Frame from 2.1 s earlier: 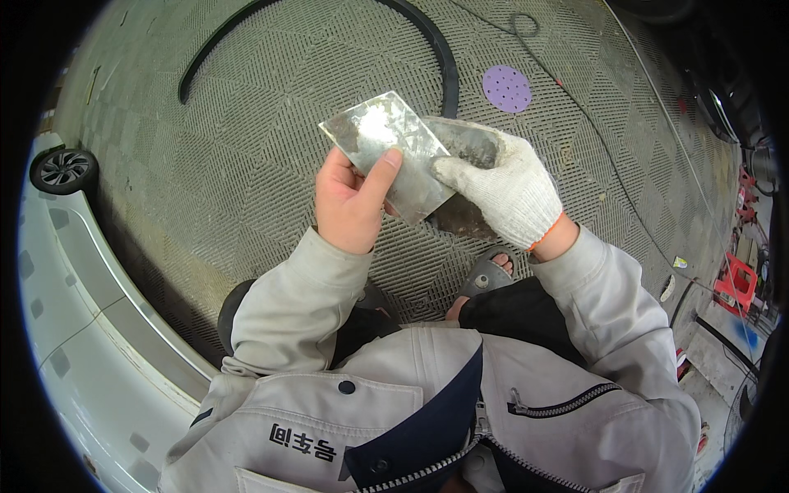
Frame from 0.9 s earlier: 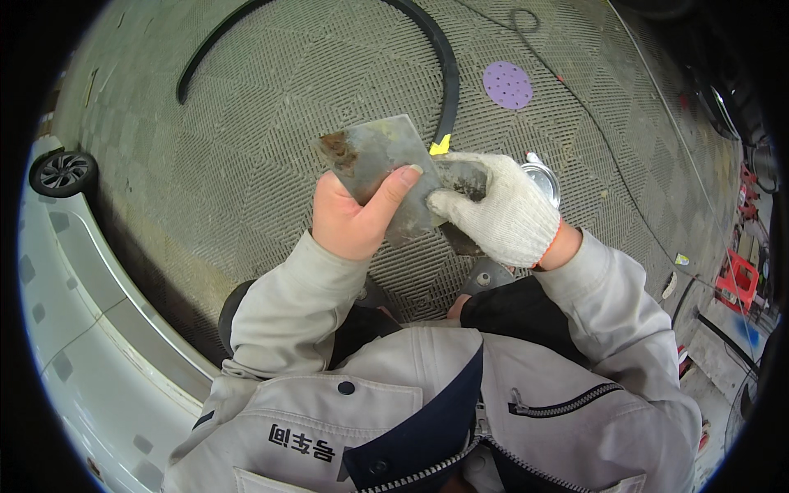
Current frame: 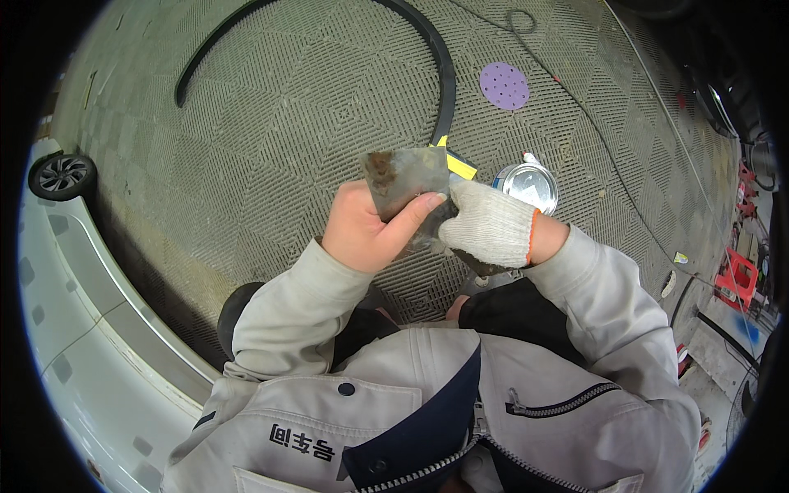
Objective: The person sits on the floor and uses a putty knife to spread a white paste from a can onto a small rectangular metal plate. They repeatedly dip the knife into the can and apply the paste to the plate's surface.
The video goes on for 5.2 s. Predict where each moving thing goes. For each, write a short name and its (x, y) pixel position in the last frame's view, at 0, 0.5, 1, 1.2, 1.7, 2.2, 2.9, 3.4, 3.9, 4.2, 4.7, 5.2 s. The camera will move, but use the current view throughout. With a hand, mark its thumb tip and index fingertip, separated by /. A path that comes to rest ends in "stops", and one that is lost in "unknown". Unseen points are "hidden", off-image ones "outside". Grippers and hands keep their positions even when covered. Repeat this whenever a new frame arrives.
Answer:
metal scraper blade with rusty corner: (409, 194) (392, 175) (362, 155) (376, 165) (390, 158) (410, 182) (310, 157) (302, 157) stops
smudged metal scraper blade: (476, 259) (472, 252) (461, 201) (459, 197) (456, 146) (482, 172) (349, 122) (337, 122) stops
left hand: (436, 202)/(437, 188) (414, 178)/(418, 171) (362, 141)/(383, 143) (392, 164)/(409, 164) (426, 177)/(434, 165) (437, 195)/(447, 180) (327, 138)/(334, 143) stops
right hand: (440, 231)/(447, 227) (421, 224)/(420, 206) (445, 152)/(433, 137) (448, 157)/(436, 133) (478, 105)/(474, 101) (559, 69)/(552, 107) (531, 71)/(505, 76) (471, 111)/(458, 127) (448, 140)/(451, 141) (446, 135)/(461, 149) (462, 113)/(462, 135) (461, 117)/(463, 139)

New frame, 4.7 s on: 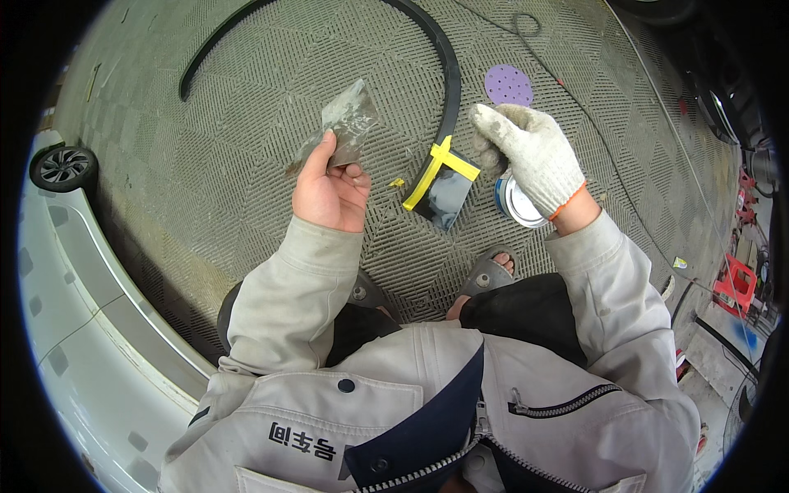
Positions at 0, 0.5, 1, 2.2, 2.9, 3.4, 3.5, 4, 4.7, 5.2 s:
metal scraper blade with rusty corner: (309, 154) (310, 154) (310, 154) (364, 148) (385, 151) (379, 145) (377, 145) (382, 140) stops
smudged metal scraper blade: (349, 121) (349, 121) (350, 122) (408, 104) (445, 120) (490, 80) (491, 82) (466, 93) (476, 83) (473, 87)
left hand: (327, 133)/(335, 138) (328, 133)/(336, 139) (330, 134)/(337, 140) (408, 159)/(403, 137) (424, 169)/(424, 160) (396, 153)/(401, 146) stops
right hand: (471, 112)/(469, 134) (470, 116)/(471, 138) (468, 118)/(469, 141) (448, 152)/(456, 156) (452, 153)/(446, 160) (489, 108)/(477, 110) (487, 110)/(478, 112) (473, 118)/(460, 128) (476, 113)/(462, 121) (481, 113)/(467, 122)

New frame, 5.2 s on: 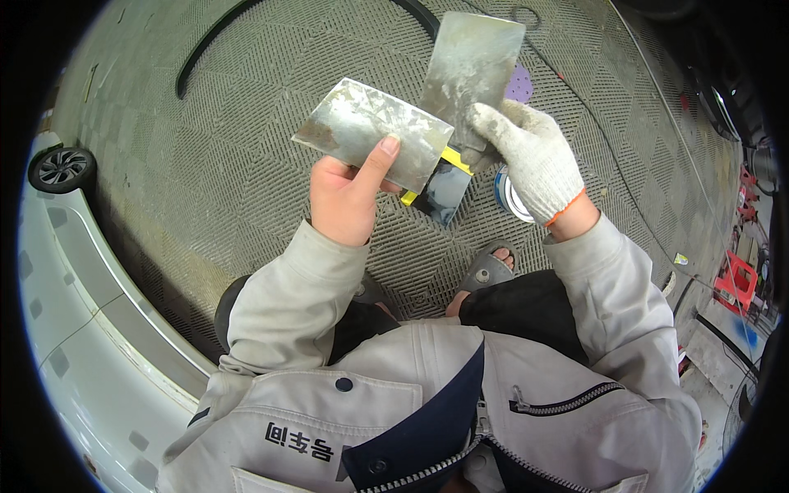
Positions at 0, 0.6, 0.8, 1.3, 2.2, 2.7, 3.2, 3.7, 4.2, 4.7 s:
smudged metal scraper blade: (470, 80) (448, 89) (456, 85) (471, 75) (449, 81) (436, 81) (422, 87) (424, 91) (423, 90) (440, 117)
right hand: (478, 106)/(464, 115) (462, 119)/(450, 125) (464, 120)/(451, 128) (471, 113)/(459, 118) (476, 130)/(455, 119) (466, 137)/(447, 125) (456, 147)/(445, 130) (450, 152)/(439, 132) (449, 158)/(442, 135) (459, 140)/(460, 127)

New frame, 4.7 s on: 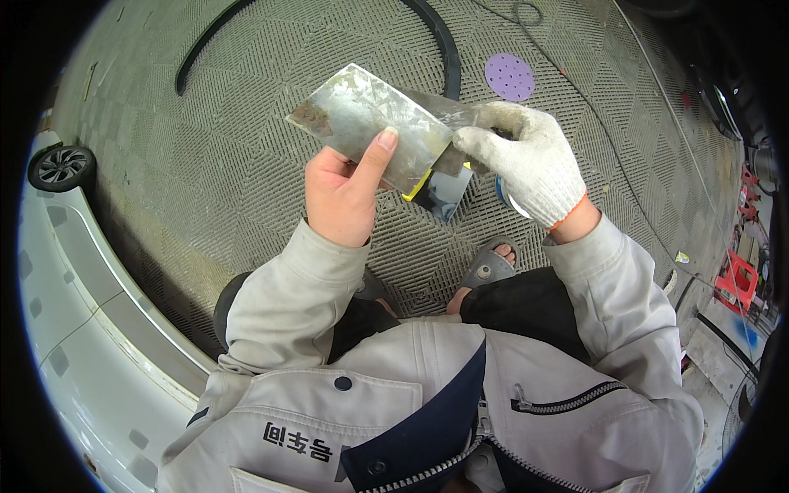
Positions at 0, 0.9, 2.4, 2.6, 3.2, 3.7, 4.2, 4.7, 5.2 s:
metal scraper blade with rusty corner: (371, 126) (365, 127) (366, 165) (367, 168) (365, 170) (358, 174) (364, 177) (372, 180) (376, 176)
smudged metal scraper blade: (441, 111) (463, 161) (466, 192) (466, 194) (466, 191) (458, 194) (467, 201) (475, 205) (483, 203)
left hand: (385, 139)/(393, 131) (397, 138)/(400, 137) (402, 153)/(417, 153) (405, 155)/(417, 153) (401, 156)/(414, 155) (397, 154)/(415, 153) (409, 164)/(420, 159) (417, 168)/(423, 171) (422, 169)/(426, 164)
right hand: (461, 134)/(461, 121) (460, 121)/(455, 108) (440, 157)/(441, 141) (441, 160)/(440, 143) (442, 155)/(436, 139) (433, 164)/(434, 143) (438, 170)/(437, 156) (445, 177)/(443, 168) (452, 180)/(452, 171)

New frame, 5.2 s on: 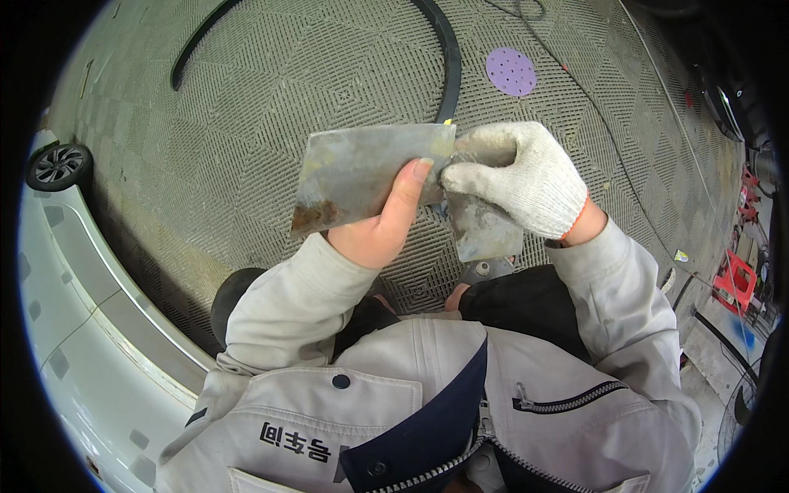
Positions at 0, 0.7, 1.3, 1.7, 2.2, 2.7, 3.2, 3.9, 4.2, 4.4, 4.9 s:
metal scraper blade with rusty corner: (372, 175) (356, 163) (368, 176) (370, 179) (378, 175) (366, 166) (367, 166) (366, 166) (367, 159) (372, 160) (325, 139)
smudged metal scraper blade: (483, 203) (477, 191) (482, 205) (485, 210) (490, 212) (470, 212) (480, 193) (469, 203) (471, 214) (473, 249) (496, 147)
left hand: (420, 168)/(425, 163) (402, 157)/(410, 151) (416, 168)/(420, 162) (419, 170)/(425, 167) (429, 175)/(435, 161) (413, 162)/(419, 152) (412, 162)/(419, 152) (413, 161)/(418, 154) (418, 159)/(421, 156) (421, 156)/(427, 162) (343, 116)/(365, 124)
right hand: (452, 180)/(451, 170) (452, 157)/(437, 146) (444, 170)/(438, 167) (445, 178)/(443, 173) (450, 186)/(445, 184) (445, 176)/(430, 167) (452, 161)/(435, 154) (439, 168)/(434, 155) (437, 189)/(431, 190) (437, 207)/(432, 208) (525, 85)/(500, 83)

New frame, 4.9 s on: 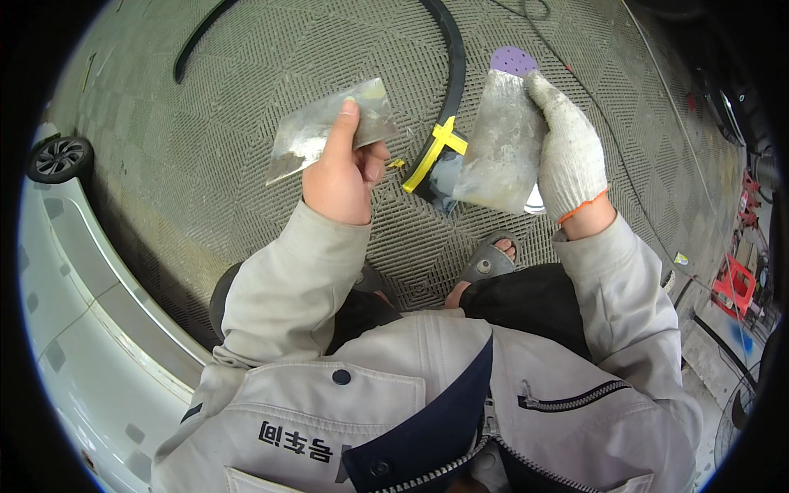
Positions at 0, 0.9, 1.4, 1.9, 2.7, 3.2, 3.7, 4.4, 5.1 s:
smudged metal scraper blade: (502, 142) (468, 93) (450, 139) (449, 164) (458, 152) (449, 171) (454, 167) (455, 163) (455, 160)
left hand: (349, 108)/(371, 116) (345, 111)/(360, 104) (349, 108)/(364, 100) (375, 118)/(384, 102) (397, 131)/(398, 123) (386, 124)/(385, 116) (393, 128)/(391, 120) (397, 133)/(394, 127) (403, 137)/(396, 129)
right hand: (532, 81)/(507, 79) (524, 87)/(493, 85) (476, 151)/(451, 122) (454, 146)/(449, 144) (464, 133)/(456, 133) (454, 153)/(449, 145) (458, 147)/(456, 145) (459, 145)/(455, 138) (462, 148)/(463, 138)

